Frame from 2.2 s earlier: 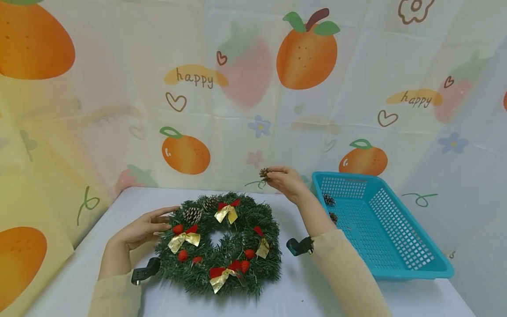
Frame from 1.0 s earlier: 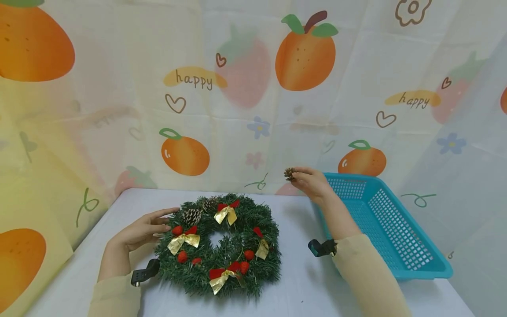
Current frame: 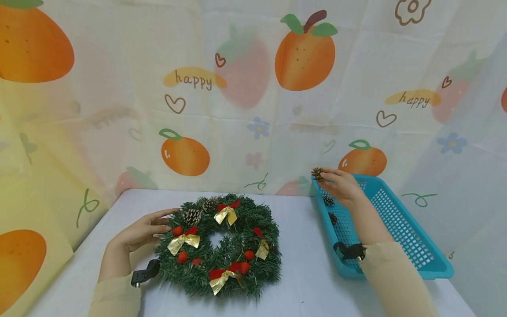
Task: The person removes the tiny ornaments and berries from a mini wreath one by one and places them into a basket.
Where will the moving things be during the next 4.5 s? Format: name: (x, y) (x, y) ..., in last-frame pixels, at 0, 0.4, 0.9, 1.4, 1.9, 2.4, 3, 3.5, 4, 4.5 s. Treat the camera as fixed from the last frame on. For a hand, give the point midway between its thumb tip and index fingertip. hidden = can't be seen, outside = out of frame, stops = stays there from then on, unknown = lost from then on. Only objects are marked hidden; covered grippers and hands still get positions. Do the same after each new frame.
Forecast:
small brown pine cone: (318, 173) (328, 176) (333, 184) (336, 189) (336, 190) (330, 207) stops
right hand: (316, 171) (326, 172) (333, 180) (335, 184) (335, 187) (336, 188) (335, 188) (335, 187) (339, 184) (341, 178)

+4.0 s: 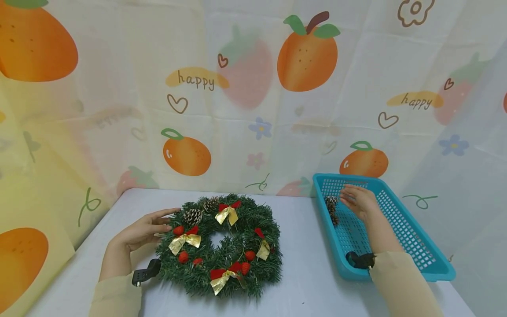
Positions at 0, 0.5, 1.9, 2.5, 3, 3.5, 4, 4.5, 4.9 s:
right hand: (340, 185) (342, 179) (325, 167) (307, 166) (291, 168) (274, 171) (260, 173) (248, 176) (238, 180)

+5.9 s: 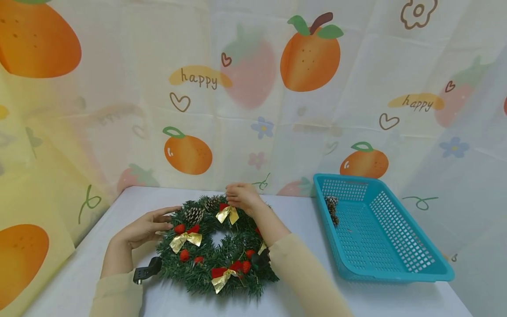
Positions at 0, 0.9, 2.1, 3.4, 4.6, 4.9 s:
white-tipped pine cone: (212, 203) (212, 203) (210, 204) (212, 203) (222, 187) (227, 183)
right hand: (222, 187) (215, 192) (210, 201) (213, 199) (223, 183) (229, 180)

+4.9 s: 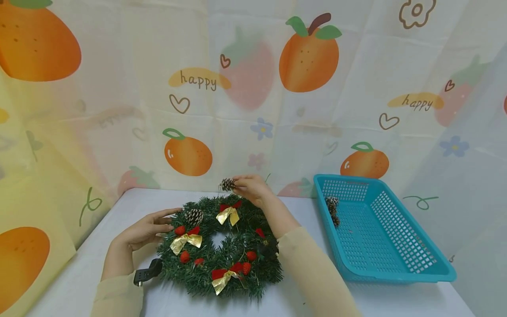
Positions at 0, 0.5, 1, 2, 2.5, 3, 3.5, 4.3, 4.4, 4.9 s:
white-tipped pine cone: (227, 184) (237, 180) (250, 179) (278, 180) (298, 177) (309, 177) (323, 175) (343, 185) (345, 186) (352, 192)
right hand: (229, 181) (240, 177) (252, 174) (282, 176) (302, 174) (313, 174) (324, 171) (346, 181) (348, 183) (352, 186)

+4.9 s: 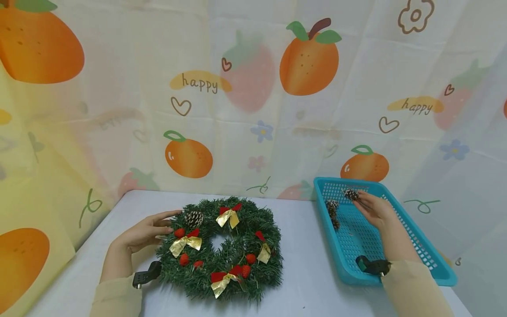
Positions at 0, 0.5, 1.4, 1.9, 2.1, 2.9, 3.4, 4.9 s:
white-tipped pine cone: (352, 195) (355, 198) (343, 218) stops
right hand: (352, 189) (355, 192) (357, 198) (356, 197) (355, 196) (353, 188) (345, 180) (305, 175)

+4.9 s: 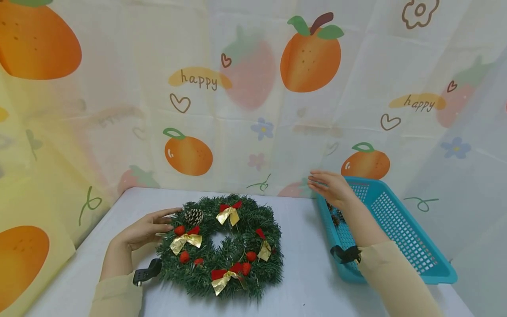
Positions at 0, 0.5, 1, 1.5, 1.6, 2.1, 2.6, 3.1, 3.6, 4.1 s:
right hand: (306, 173) (291, 174) (270, 177) (250, 182) (245, 182) (225, 186) (212, 193) (203, 199) (196, 206) (193, 211)

